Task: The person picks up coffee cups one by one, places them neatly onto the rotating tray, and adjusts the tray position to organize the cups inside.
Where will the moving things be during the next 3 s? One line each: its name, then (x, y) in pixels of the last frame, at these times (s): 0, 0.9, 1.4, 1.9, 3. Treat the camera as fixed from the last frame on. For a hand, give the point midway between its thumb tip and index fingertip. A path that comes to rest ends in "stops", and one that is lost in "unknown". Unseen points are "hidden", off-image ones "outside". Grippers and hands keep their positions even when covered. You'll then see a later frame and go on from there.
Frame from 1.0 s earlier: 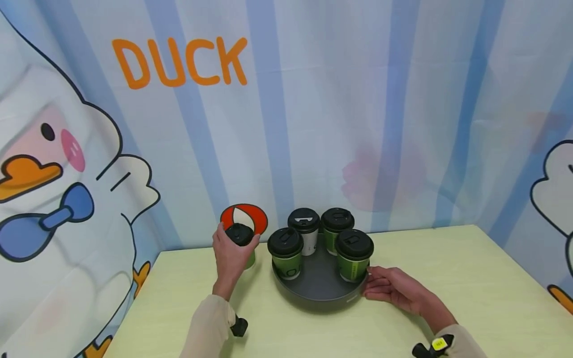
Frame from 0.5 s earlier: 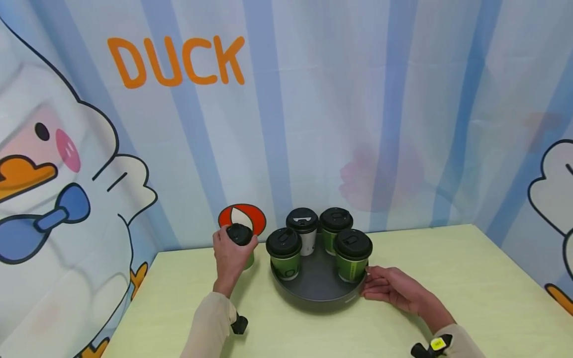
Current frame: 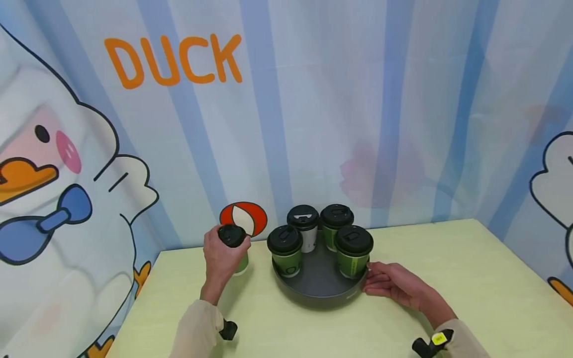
green coffee cup with black lid: (234, 248) (272, 236) (310, 255) (322, 264) (322, 267)
left hand: (240, 228) (277, 216) (313, 234) (325, 244) (326, 246)

